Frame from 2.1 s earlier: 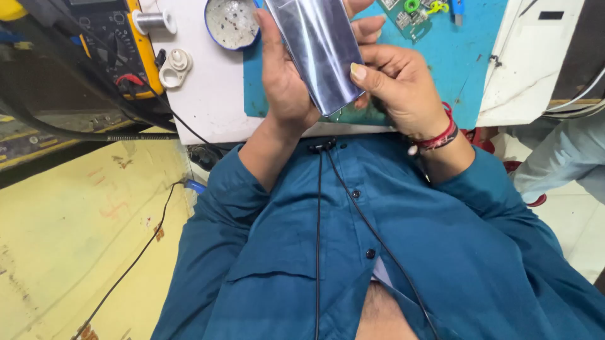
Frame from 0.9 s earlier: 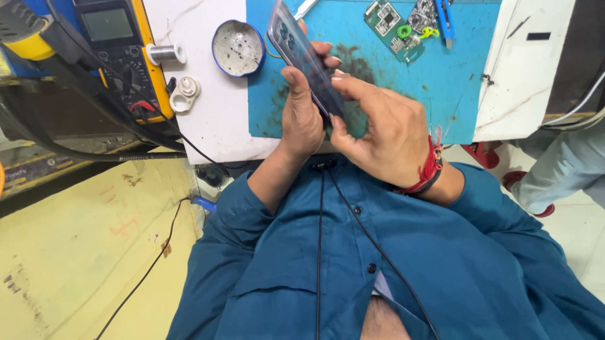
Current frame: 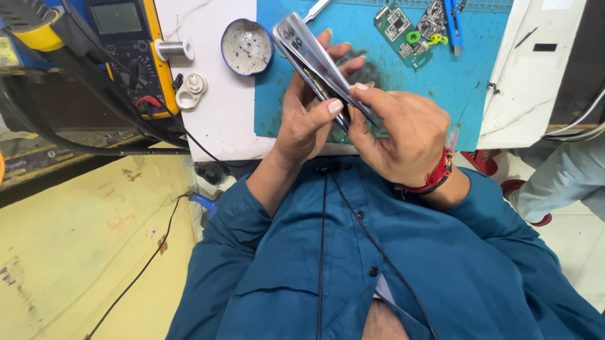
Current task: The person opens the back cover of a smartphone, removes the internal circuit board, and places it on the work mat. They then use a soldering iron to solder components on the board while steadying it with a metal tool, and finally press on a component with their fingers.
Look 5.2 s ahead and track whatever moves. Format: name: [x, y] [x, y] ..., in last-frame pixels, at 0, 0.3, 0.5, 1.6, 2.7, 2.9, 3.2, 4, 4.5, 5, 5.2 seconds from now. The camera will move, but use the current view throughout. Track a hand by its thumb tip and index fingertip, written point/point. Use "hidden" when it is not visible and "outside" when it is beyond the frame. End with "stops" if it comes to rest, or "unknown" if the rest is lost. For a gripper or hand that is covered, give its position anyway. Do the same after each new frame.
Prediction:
smartphone: [312, 80] [323, 97] [328, 92] [338, 102] [337, 103] [333, 102] [324, 100] [338, 98] [347, 115] [351, 54] [349, 64]
silver-purple phone back cover: [325, 68] [332, 71] [348, 68] [389, 72] [379, 80] [365, 84] [340, 94] [342, 95] [354, 116] hidden hidden
left hand: [336, 107]/[324, 35] [326, 114]/[341, 42] [326, 113]/[351, 43] [325, 133]/[367, 77] [324, 132]/[366, 83] [320, 129]/[364, 72] [320, 127]/[364, 57] [323, 129]/[365, 70] [338, 149]/[369, 102] [328, 78]/[327, 40] [329, 76]/[340, 56]
right hand: [354, 107]/[357, 83] [368, 104]/[367, 85] [378, 93]/[387, 78] [410, 87]/[440, 76] [407, 116]/[424, 96] [387, 125]/[399, 108] [362, 146]/[355, 129] [343, 183]/[357, 90] [346, 191]/[361, 59] [386, 110]/[367, 88] [383, 110]/[367, 96]

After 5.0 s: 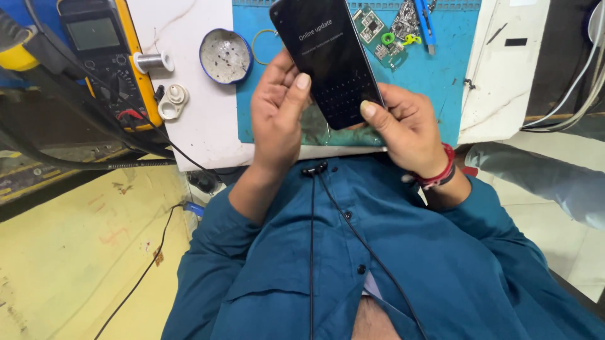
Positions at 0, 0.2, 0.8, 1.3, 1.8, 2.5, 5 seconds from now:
smartphone: [326, 59] [326, 68] [314, 75] [313, 76] [371, 64] hidden hidden
left hand: [305, 83]/[303, 46] [308, 80]/[317, 61] [253, 92]/[325, 57] [245, 93]/[320, 57] [269, 93]/[318, 54] [333, 92]/[332, 84] [234, 65]/[176, 37]
right hand: [364, 111]/[346, 91] [362, 111]/[347, 98] [354, 125]/[338, 106] [343, 140]/[331, 106] [390, 106]/[387, 80] [494, 66]/[527, 39] [375, 54]/[389, 28]

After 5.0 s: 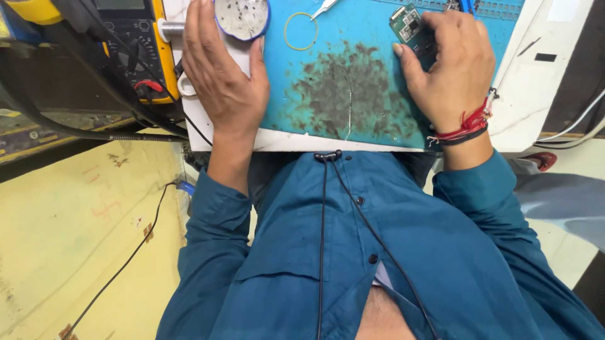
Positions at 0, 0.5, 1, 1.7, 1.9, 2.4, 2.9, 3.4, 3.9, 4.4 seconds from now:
green circuit board: [414, 35] [352, 73] [357, 73] [357, 73] [357, 73] [354, 69] stops
grey soldering iron: hidden hidden hidden [531, 77] [487, 108] [400, 108] [394, 112] stops
left hand: [262, 45]/[210, 8] [249, 22]/outside unknown
right hand: [409, 52]/[429, 27] [347, 90]/[348, 64] [367, 115]/[373, 102] [507, 40]/[492, 33] [471, 74]/[468, 69] [376, 90]/[382, 78] [364, 90]/[372, 85] [366, 87]/[372, 83] [367, 85]/[374, 83] [362, 86]/[371, 69]

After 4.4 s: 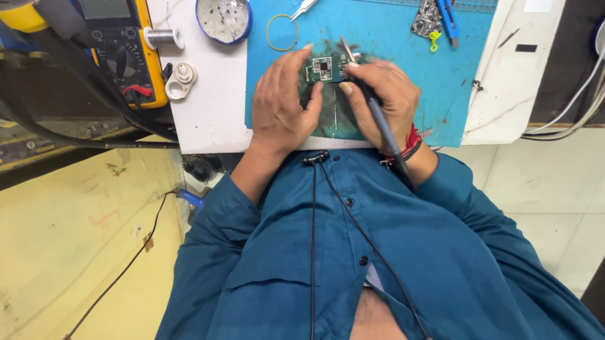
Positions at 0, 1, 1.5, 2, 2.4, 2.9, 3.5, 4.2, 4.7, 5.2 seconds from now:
grey soldering iron: [374, 106] [387, 108] [383, 105] stops
left hand: [318, 85]/[308, 50] [335, 104]/[322, 44] stops
right hand: [344, 83]/[352, 66] [356, 85]/[363, 80] stops

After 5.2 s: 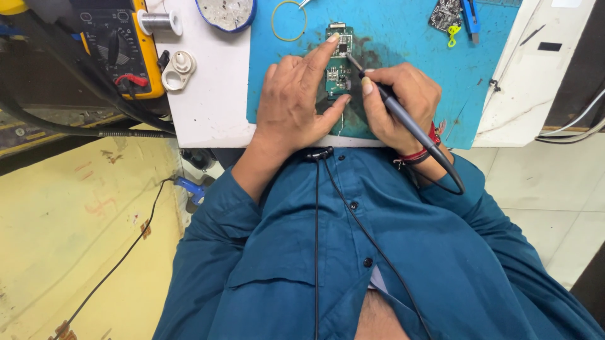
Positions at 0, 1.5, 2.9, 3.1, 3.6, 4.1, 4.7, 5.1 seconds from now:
green circuit board: [338, 59] [338, 60] [338, 59] [340, 59] [353, 64] [355, 59] stops
grey soldering iron: [392, 104] [391, 104] [390, 106] [405, 98] [431, 82] [405, 101] [401, 100] [398, 99]
left hand: [344, 100]/[333, 35] [346, 101]/[328, 32] [345, 100]/[327, 32] [339, 92]/[325, 33] [334, 75]/[348, 16] [339, 79]/[335, 26] stops
right hand: [367, 80]/[372, 76] [364, 81]/[368, 75] [363, 82]/[366, 77] [378, 73]/[387, 64] [406, 62]/[417, 46] [372, 76]/[378, 72] stops

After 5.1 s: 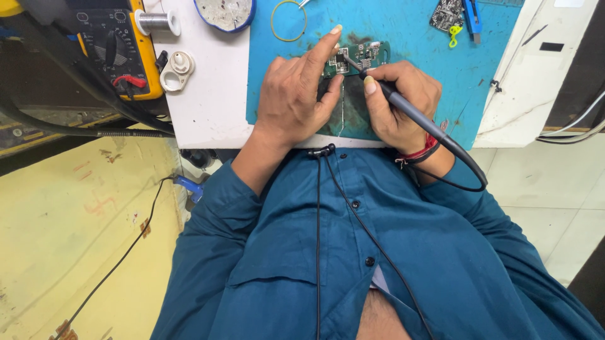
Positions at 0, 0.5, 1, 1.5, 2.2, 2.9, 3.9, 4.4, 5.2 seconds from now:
green circuit board: [354, 59] [355, 59] [355, 59] [356, 58] [355, 58] [351, 59] [351, 58] [352, 57] [343, 54]
grey soldering iron: [399, 100] [398, 99] [397, 100] [398, 98] [395, 98] [389, 88] [404, 99] [397, 99] [395, 98]
left hand: [340, 78]/[334, 26] [339, 77]/[333, 25] [339, 77]/[333, 25] [340, 77]/[334, 25] [339, 77]/[333, 25] [338, 78]/[331, 25] [336, 78]/[331, 27] [334, 74]/[327, 18] [330, 66]/[317, 12]
right hand: [369, 77]/[374, 73] [367, 76]/[374, 71] [367, 76]/[373, 70] [367, 75]/[373, 70] [367, 76]/[373, 70] [369, 72]/[376, 46] [383, 86]/[389, 69] [372, 78]/[377, 72] [369, 78]/[379, 58]

